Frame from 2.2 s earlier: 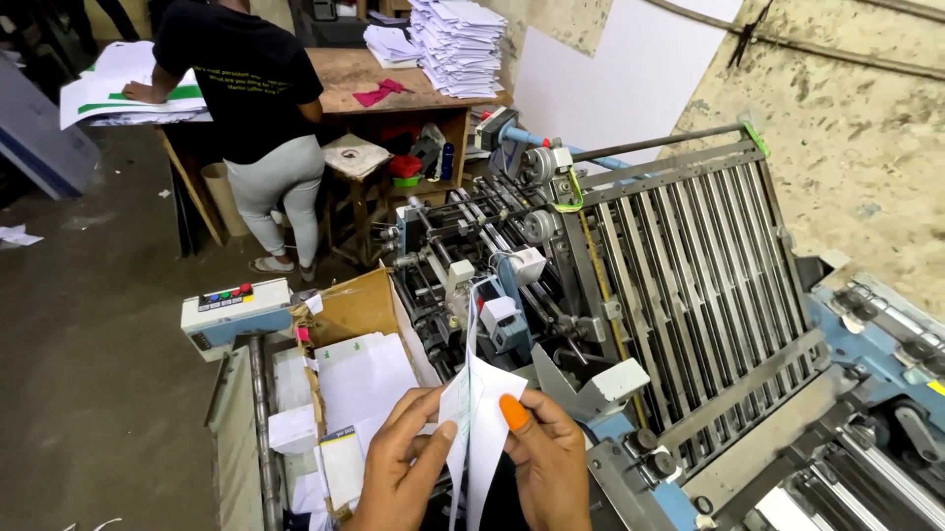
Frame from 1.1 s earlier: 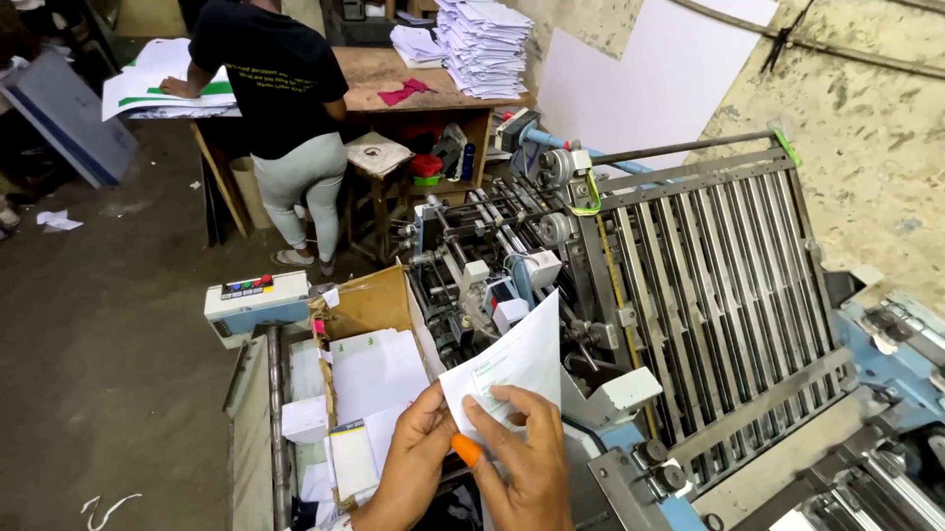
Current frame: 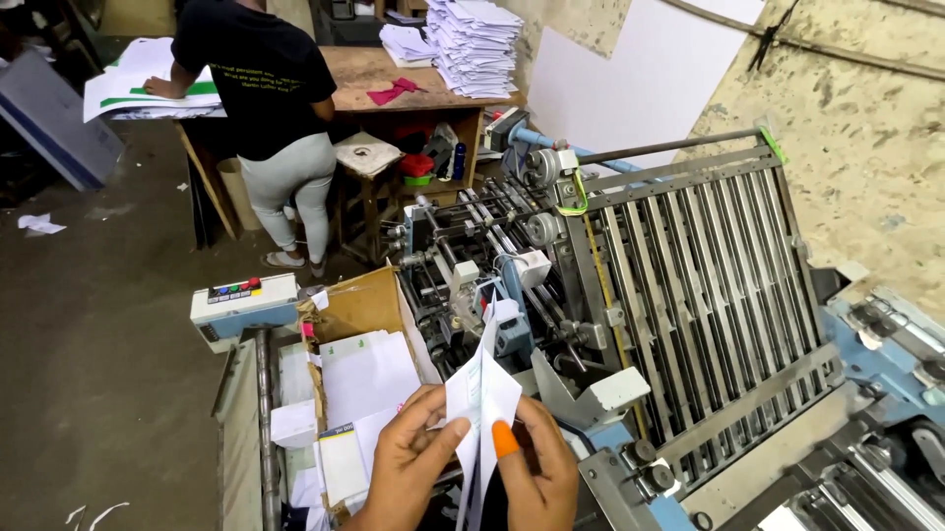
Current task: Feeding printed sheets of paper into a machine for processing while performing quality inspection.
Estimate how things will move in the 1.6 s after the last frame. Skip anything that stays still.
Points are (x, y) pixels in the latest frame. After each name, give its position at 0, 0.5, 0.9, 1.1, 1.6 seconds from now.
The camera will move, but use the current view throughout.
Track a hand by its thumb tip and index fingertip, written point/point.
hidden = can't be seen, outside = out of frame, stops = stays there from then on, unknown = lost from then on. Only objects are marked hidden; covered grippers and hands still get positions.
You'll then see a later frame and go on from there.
folded white sheet with green print: (481, 413) (482, 413) (474, 420) (455, 418) (438, 447)
left hand: (466, 421)/(471, 386) (462, 426)/(468, 393) (482, 461)/(473, 391) (470, 446)/(473, 397) (381, 387)/(337, 330)
right hand: (498, 428)/(498, 391) (500, 430)/(496, 394) (496, 437)/(515, 412) (491, 444)/(496, 410) (511, 430)/(528, 406)

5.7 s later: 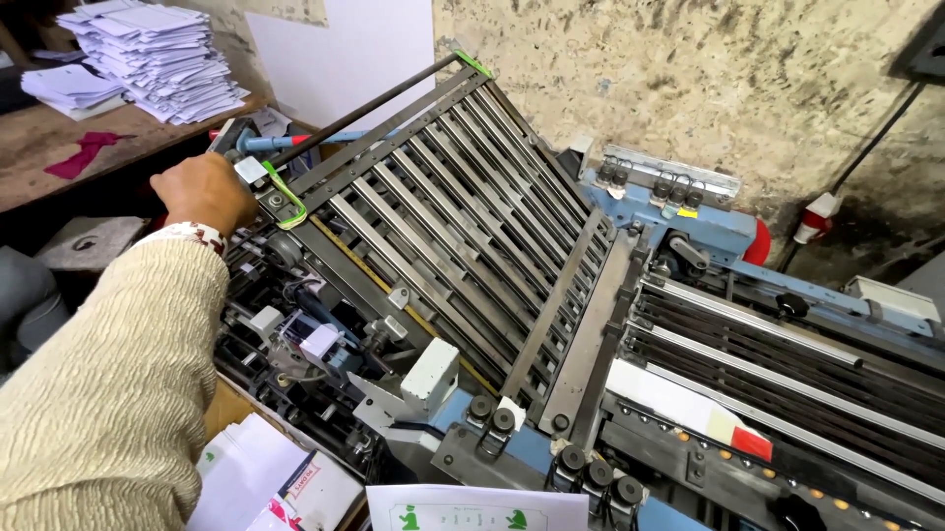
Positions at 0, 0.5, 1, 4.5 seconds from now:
round metal adjustment knob: (229, 177) (232, 179) (222, 196) hidden
left hand: (242, 205)/(223, 190) (250, 200)/(223, 177) outside/(319, 502) outside

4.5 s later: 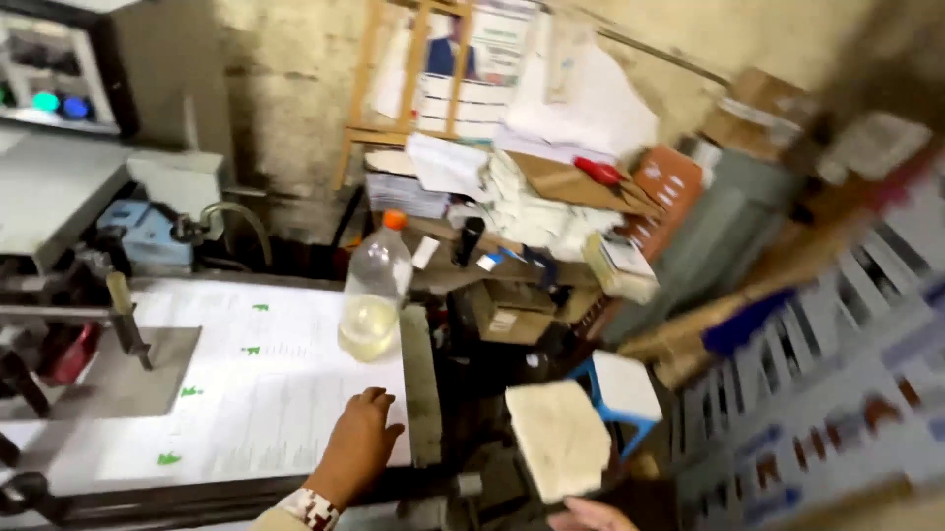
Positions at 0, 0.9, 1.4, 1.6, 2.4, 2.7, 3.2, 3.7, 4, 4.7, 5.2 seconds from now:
clear plastic bottle with orange cap: (375, 291) (429, 273) (446, 373) (446, 375) (449, 369) (449, 369) (449, 369) (454, 376) (476, 333) (386, 279) (384, 266)
left hand: (399, 424)/(391, 395) (400, 403)/(387, 378) (401, 407)/(394, 375) (403, 413)/(391, 375) (427, 397)/(418, 363) (429, 401)/(418, 363) (418, 420)/(403, 378) (414, 426)/(403, 371) (416, 420)/(399, 374) (416, 418)/(396, 376) (403, 417)/(403, 364)

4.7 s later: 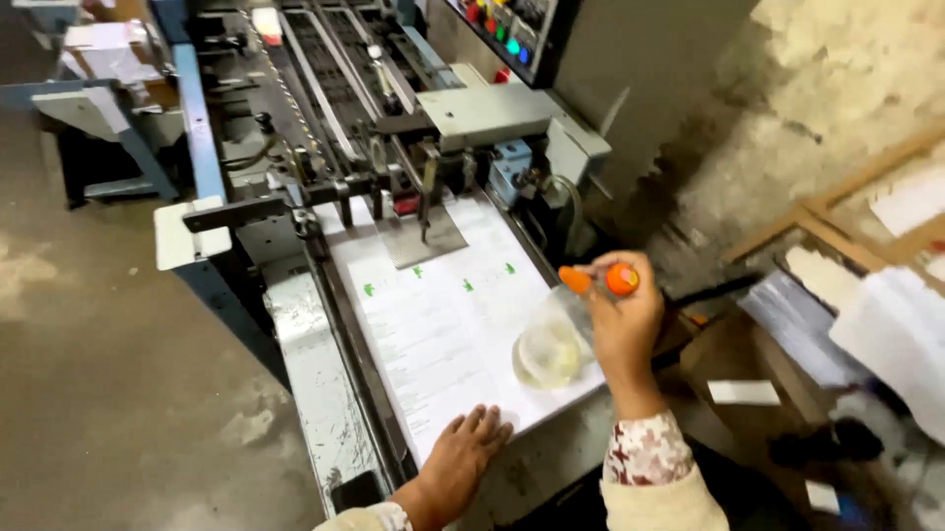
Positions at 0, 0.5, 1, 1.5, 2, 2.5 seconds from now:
left hand: (479, 474)/(509, 425) (463, 453)/(517, 422) (473, 439)/(511, 427) (463, 442)/(508, 426) (474, 454)/(509, 428) (460, 426)/(505, 416)
right hand: (574, 274)/(599, 271) (653, 432)/(659, 394) (563, 476)/(548, 474) (562, 456)/(538, 442) (565, 432)/(536, 408) (571, 469)/(573, 462)

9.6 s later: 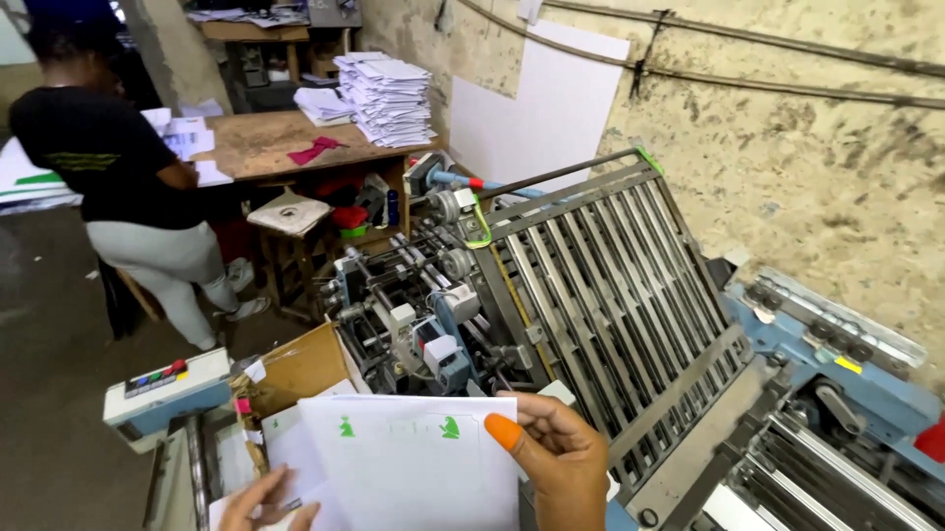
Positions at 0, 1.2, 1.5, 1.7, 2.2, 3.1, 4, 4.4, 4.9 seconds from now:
folded white sheet with green print: (413, 465) (445, 438) (440, 439) (434, 441) (434, 428) (442, 412) (409, 432) (408, 435) (404, 438)
left hand: (318, 506)/(285, 466) (418, 443)/(428, 421) (414, 443)/(431, 434) (411, 447)/(416, 405) (428, 451)/(424, 401) (400, 434)/(421, 408) (341, 443)/(342, 416) (341, 450)/(340, 420) (338, 455)/(336, 426)
right hand: (493, 419)/(499, 397) (457, 439)/(454, 416) (456, 437)/(454, 413) (459, 427)/(453, 408) (449, 441)/(446, 415) (417, 480)/(408, 426) (476, 403)/(475, 370) (483, 392)/(472, 373) (482, 393)/(470, 375)

